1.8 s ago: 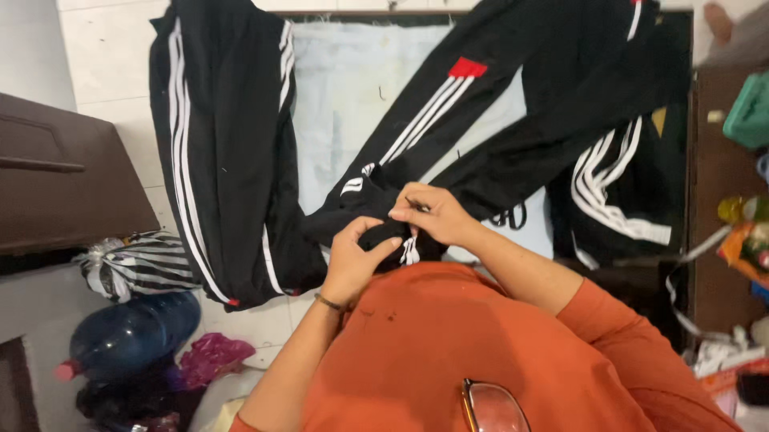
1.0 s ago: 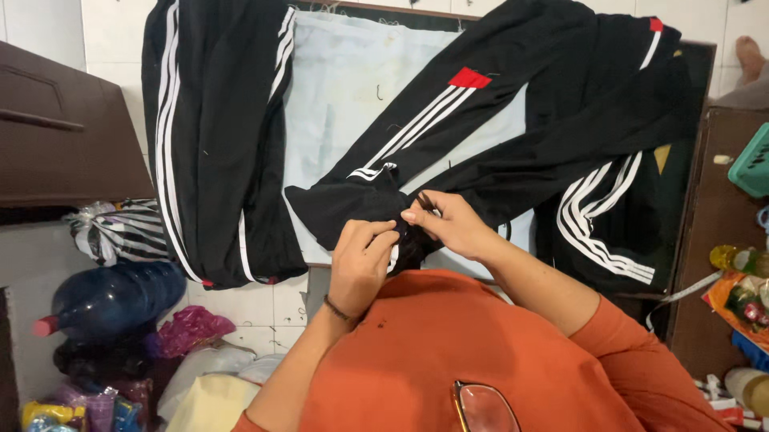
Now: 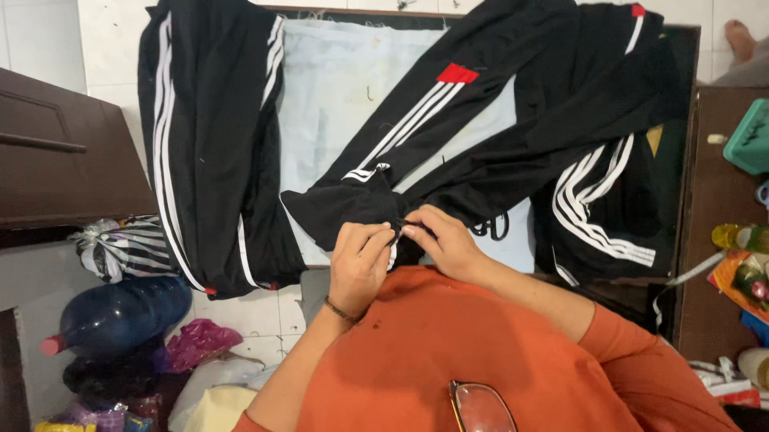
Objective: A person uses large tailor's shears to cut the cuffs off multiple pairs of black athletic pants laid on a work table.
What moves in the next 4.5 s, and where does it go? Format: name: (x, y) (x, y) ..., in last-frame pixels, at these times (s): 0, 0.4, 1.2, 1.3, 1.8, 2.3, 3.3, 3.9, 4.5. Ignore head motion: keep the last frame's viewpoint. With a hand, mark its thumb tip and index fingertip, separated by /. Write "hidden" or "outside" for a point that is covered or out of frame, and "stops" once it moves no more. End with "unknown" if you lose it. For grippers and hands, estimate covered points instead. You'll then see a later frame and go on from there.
small black thread snips: (415, 224) (428, 206) (426, 198) (424, 196) (410, 206) (409, 215) (421, 200) (416, 202) (392, 217)
left hand: (387, 238)/(394, 232) (400, 236)/(392, 222) (386, 228)/(383, 215) (382, 221)/(380, 212) (369, 213)/(370, 208) (372, 213)/(371, 208) (366, 221)/(369, 214) (363, 221)/(357, 213) (364, 222)/(358, 214)
right hand: (407, 229)/(406, 222) (417, 219)/(414, 193) (394, 215)/(397, 211) (397, 209)/(399, 208) (408, 214)/(399, 197) (399, 222)/(397, 208) (394, 214)/(399, 200) (411, 183)/(402, 187) (385, 220)/(382, 210)

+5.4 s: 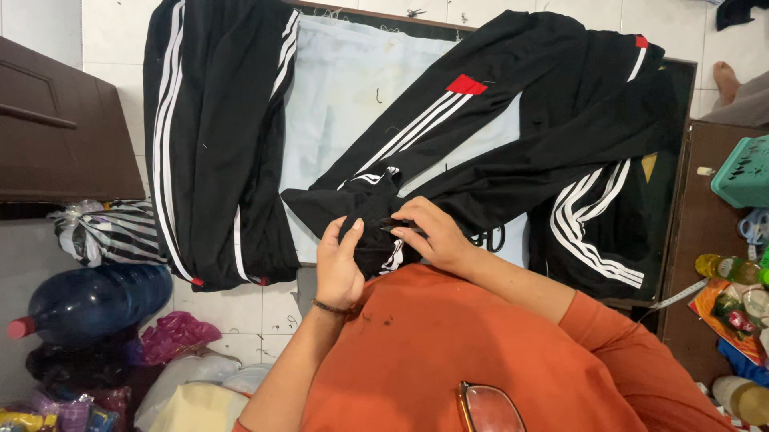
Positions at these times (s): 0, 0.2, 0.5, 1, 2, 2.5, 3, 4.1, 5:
black track pants with white stripes and red patch: (408, 164) (408, 165) (409, 166) (410, 166) (408, 166) (408, 165) (408, 164) (409, 167) (426, 175)
small black thread snips: (400, 224) (400, 225) (408, 228) (414, 205) (469, 167) (419, 208) (416, 216) (409, 226) (486, 152)
left hand: (356, 221)/(355, 218) (358, 222)/(356, 218) (365, 225)/(362, 219) (373, 231)/(369, 221) (362, 227)/(357, 217) (370, 231)/(369, 215) (365, 228)/(365, 210) (371, 229)/(373, 214) (393, 261)/(394, 249)
right hand: (395, 231)/(393, 218) (394, 227)/(391, 219) (386, 234)/(385, 214) (391, 209)/(393, 215) (444, 165)/(448, 174) (385, 219)/(385, 200) (387, 222)/(386, 206) (394, 221)/(392, 217) (443, 155)/(479, 170)

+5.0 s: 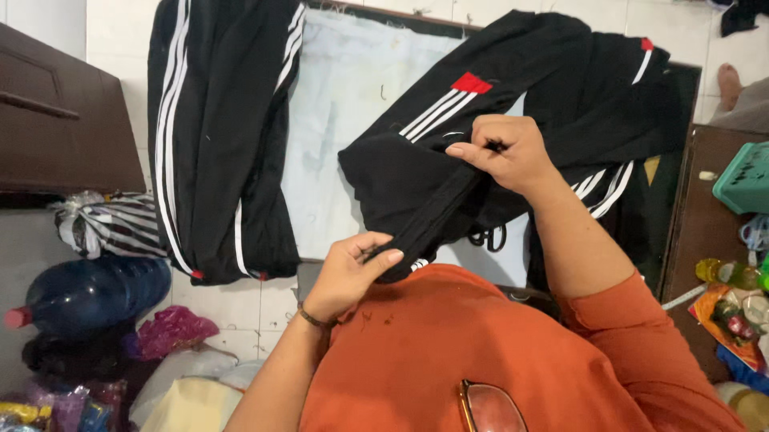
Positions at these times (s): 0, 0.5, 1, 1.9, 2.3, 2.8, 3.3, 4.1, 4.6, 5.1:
black track pants with white stripes and red patch: (433, 168) (413, 155) (424, 143) (425, 156) stops
small black thread snips: (494, 146) (463, 162) (451, 186) (432, 227) (459, 201) (427, 222) (438, 224) (494, 190) (515, 153) (447, 207)
left hand: (397, 254)/(398, 242) (411, 240)/(411, 237) (424, 241)/(417, 240) (404, 232)/(409, 231) (404, 232)/(409, 227) (408, 246)/(406, 224) (408, 253)/(413, 226) (384, 235)/(377, 225) (391, 245)/(387, 229) (399, 230)/(399, 214)
right hand: (450, 148)/(486, 164) (422, 158)/(464, 172) (410, 168)/(427, 184) (421, 224)/(422, 225) (438, 205)/(426, 206) (420, 233)/(419, 211) (410, 222)/(406, 220) (458, 201)/(463, 193) (471, 175)/(484, 175) (410, 217)/(413, 203)

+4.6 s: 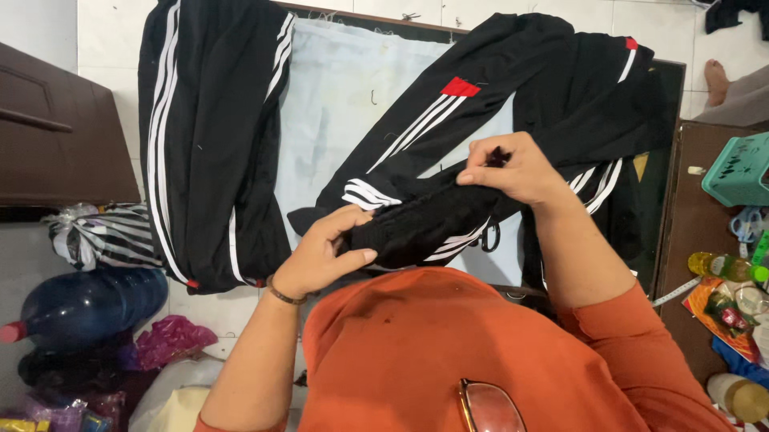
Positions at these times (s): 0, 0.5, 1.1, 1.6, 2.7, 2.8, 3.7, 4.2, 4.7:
small black thread snips: (496, 157) (432, 213) (433, 198) (423, 221) (450, 176) (462, 171) (451, 192) (444, 201) hidden
left hand: (379, 253)/(374, 237) (387, 238)/(386, 222) (388, 226)/(385, 213) (383, 220)/(382, 208) (381, 226)/(384, 216) (374, 225)/(378, 215) (377, 226)/(388, 218) (371, 248)/(378, 241) (322, 254)/(319, 248)
right hand: (454, 180)/(467, 180) (397, 225)/(399, 211) (403, 211)/(404, 210) (414, 229)/(412, 209) (415, 178)/(418, 190) (433, 160)/(437, 189) (416, 201)/(416, 198) (421, 220)/(417, 192) (442, 228)/(431, 224)

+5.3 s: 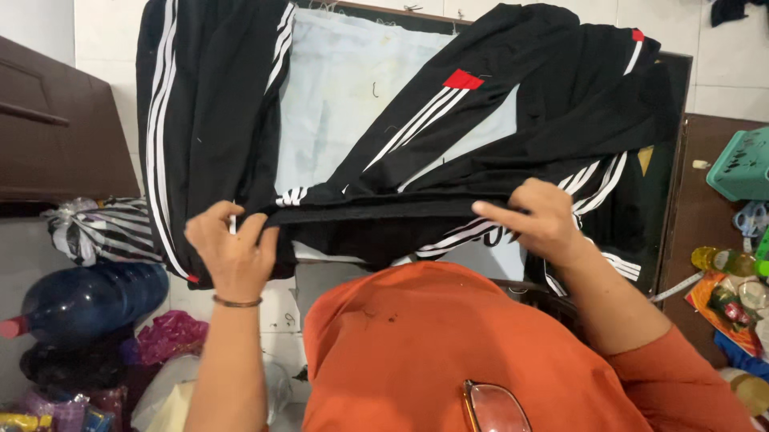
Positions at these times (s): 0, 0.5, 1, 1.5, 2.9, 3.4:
small black thread snips: hidden hidden hidden hidden (432, 190) (509, 185)
left hand: (269, 216)/(265, 221) (344, 218)/(355, 235) (372, 220)/(375, 214) (380, 229)/(384, 217) (381, 238)/(390, 219) (144, 237)/(96, 241)
right hand: (502, 217)/(479, 206) (448, 247)/(428, 240) (432, 259)/(426, 248) (416, 211)/(408, 194) (409, 194)/(411, 189) (495, 181)/(495, 184)

